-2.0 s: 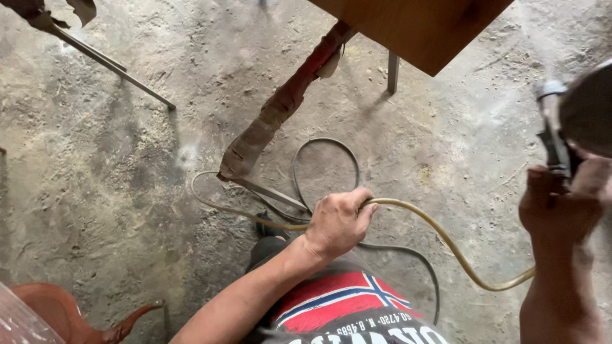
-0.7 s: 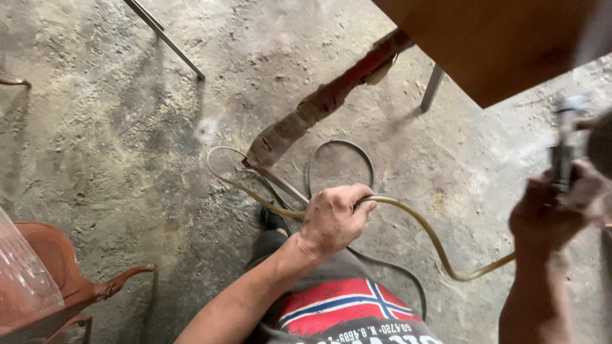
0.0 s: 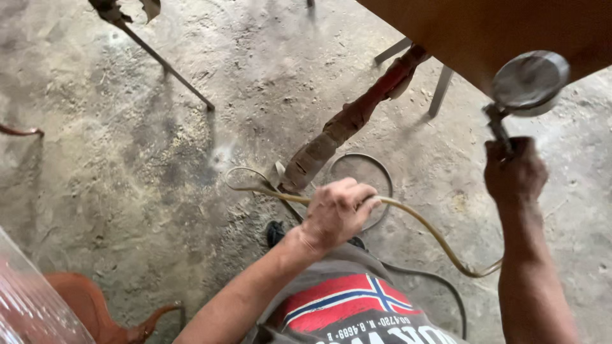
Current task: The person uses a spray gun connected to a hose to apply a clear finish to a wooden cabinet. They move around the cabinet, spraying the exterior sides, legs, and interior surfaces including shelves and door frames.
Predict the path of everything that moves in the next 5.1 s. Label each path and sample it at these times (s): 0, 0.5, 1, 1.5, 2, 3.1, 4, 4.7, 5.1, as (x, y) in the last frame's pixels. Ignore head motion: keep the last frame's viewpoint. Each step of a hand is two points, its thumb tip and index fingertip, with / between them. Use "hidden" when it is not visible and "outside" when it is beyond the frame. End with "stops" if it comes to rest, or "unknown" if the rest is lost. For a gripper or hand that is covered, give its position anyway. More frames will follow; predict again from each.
metal spray gun with paint cup: (514, 97) (518, 91) (463, 66) (516, 45) (414, 50) (393, 27) (354, 21) outside outside
long yellowish air hose: (394, 203) (324, 159) (334, 148) (326, 119) (328, 127) (262, 102) (227, 50) outside (226, 21)
left hand: (378, 202)/(372, 197) (311, 159)/(307, 152) (325, 146)/(319, 143) (313, 120)/(308, 115) (319, 126)/(314, 124) (252, 104)/(250, 98) (218, 48)/(221, 48) outside (221, 21)/(222, 20)
right hand: (492, 144)/(510, 150) (504, 124)/(507, 129) (444, 115)/(458, 119) (503, 101)/(506, 100) (408, 90)/(423, 94) (379, 70)/(393, 78) (339, 60)/(360, 61) (354, 1)/outside (306, 26)/(324, 30)

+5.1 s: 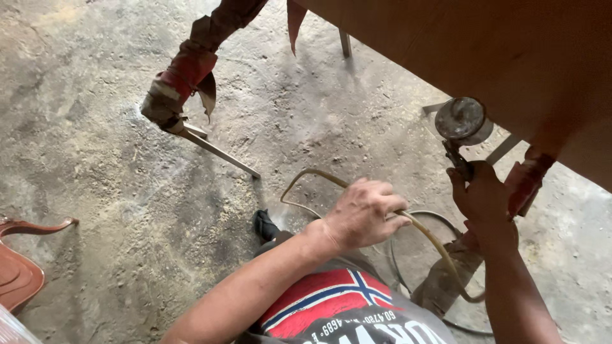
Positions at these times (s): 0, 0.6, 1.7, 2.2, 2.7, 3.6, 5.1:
metal spray gun with paint cup: (460, 131) (551, 92) (514, 44) (385, 73) (432, 9) outside outside
long yellowish air hose: (415, 221) (412, 207) (378, 185) (352, 181) (273, 153) (243, 97) outside
left hand: (411, 223)/(402, 214) (403, 208)/(392, 199) (364, 185)/(362, 182) (342, 182)/(338, 178) (260, 153)/(257, 148) (232, 95)/(229, 97) outside
right hand: (451, 170)/(467, 168) (515, 144)/(528, 142) (501, 95)/(504, 107) (383, 112)/(400, 112) (422, 62)/(427, 69) (348, 12)/(360, 10) outside

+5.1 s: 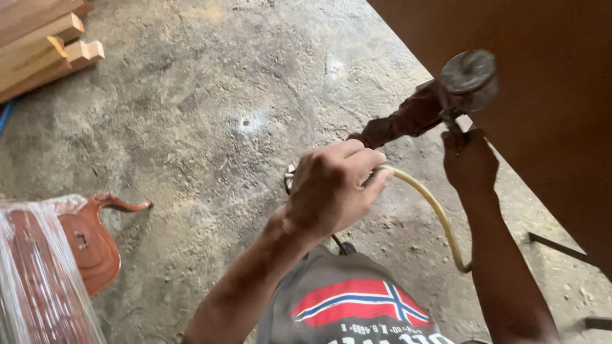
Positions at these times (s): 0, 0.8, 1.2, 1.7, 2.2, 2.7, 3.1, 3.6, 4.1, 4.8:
metal spray gun with paint cup: (462, 93) (440, 10) (394, 5) outside outside (558, 51) outside outside outside outside
long yellowish air hose: (406, 178) (274, 28) (275, 35) (228, 0) (237, 16) (315, 106) (427, 287) outside outside outside
left hand: (386, 175)/(378, 168) (259, 26)/(255, 17) (258, 32)/(257, 27) outside (217, 14)/outside (299, 87)/(306, 72) (405, 239)/(416, 228) outside outside outside
right hand: (446, 136)/(463, 141) (409, 60)/(427, 61) (370, 53)/(390, 58) outside outside (509, 67)/(492, 98) outside outside outside outside

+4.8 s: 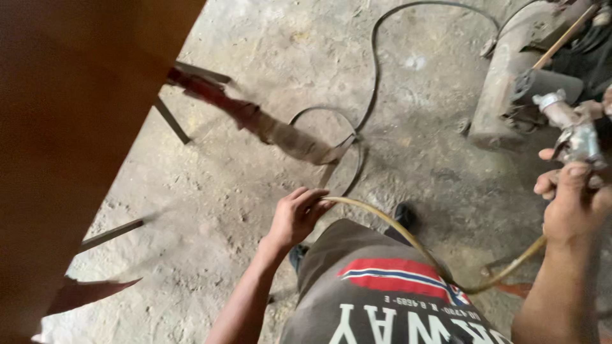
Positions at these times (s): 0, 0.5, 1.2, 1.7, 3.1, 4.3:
metal spray gun with paint cup: (579, 129) outside outside outside outside outside
long yellowish air hose: (361, 204) (481, 61) outside outside outside outside
left hand: (328, 204)/(326, 194) (453, 71)/(444, 63) outside outside outside outside
right hand: (574, 160)/(555, 161) outside outside outside outside outside

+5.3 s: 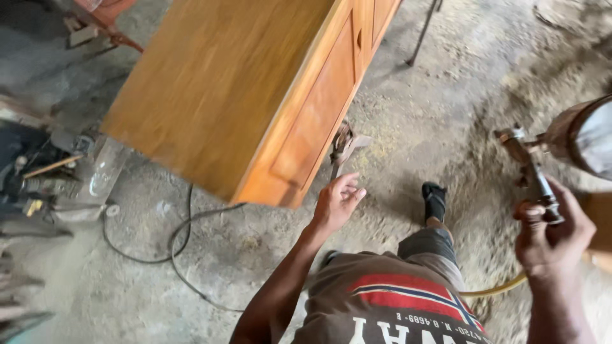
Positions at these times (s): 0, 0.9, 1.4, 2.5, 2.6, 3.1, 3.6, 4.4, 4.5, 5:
metal spray gun with paint cup: (547, 158) (490, 35) (467, 112) (393, 113) (391, 127) (359, 183) (371, 150) (383, 115) (383, 111) (417, 50)
long yellowish air hose: (186, 282) (386, 211) (394, 203) (365, 224) stops
left hand: (362, 193)/(356, 177) (429, 179)/(418, 176) (499, 181)/(481, 179) (384, 163)/(377, 168) (383, 172)/(376, 177) (396, 197)/(390, 205) (392, 185)/(386, 191) (400, 160)/(393, 161) (398, 160)/(391, 161) (396, 155)/(391, 152)
right hand: (529, 206)/(535, 182) (492, 63)/(479, 57) (487, 128)/(473, 123) (417, 121)/(400, 125) (415, 133)/(398, 138) (375, 184)/(362, 187) (388, 154)/(375, 153) (400, 129)/(387, 124) (399, 124)/(389, 118) (429, 64)/(420, 63)

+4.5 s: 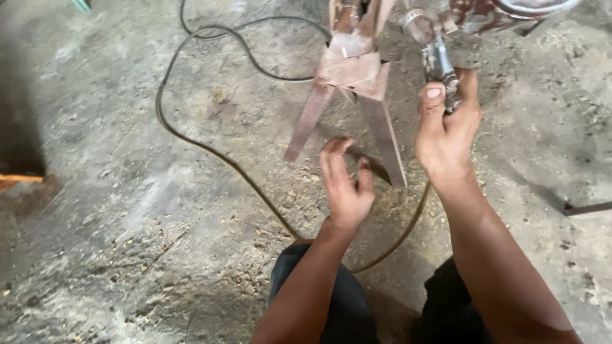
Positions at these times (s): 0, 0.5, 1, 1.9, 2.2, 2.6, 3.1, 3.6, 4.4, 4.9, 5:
metal spray gun with paint cup: (447, 33) outside outside outside outside outside outside outside outside outside outside
long yellowish air hose: (263, 196) (263, 196) (263, 196) (476, 205) (554, 198) outside outside outside outside outside outside
left hand: (361, 162)/(350, 139) (373, 161)/(370, 135) (414, 187)/(407, 163) (595, 213)/(580, 202) outside outside outside outside outside outside outside
right hand: (434, 89)/(440, 85) outside outside outside outside outside outside outside outside outside outside

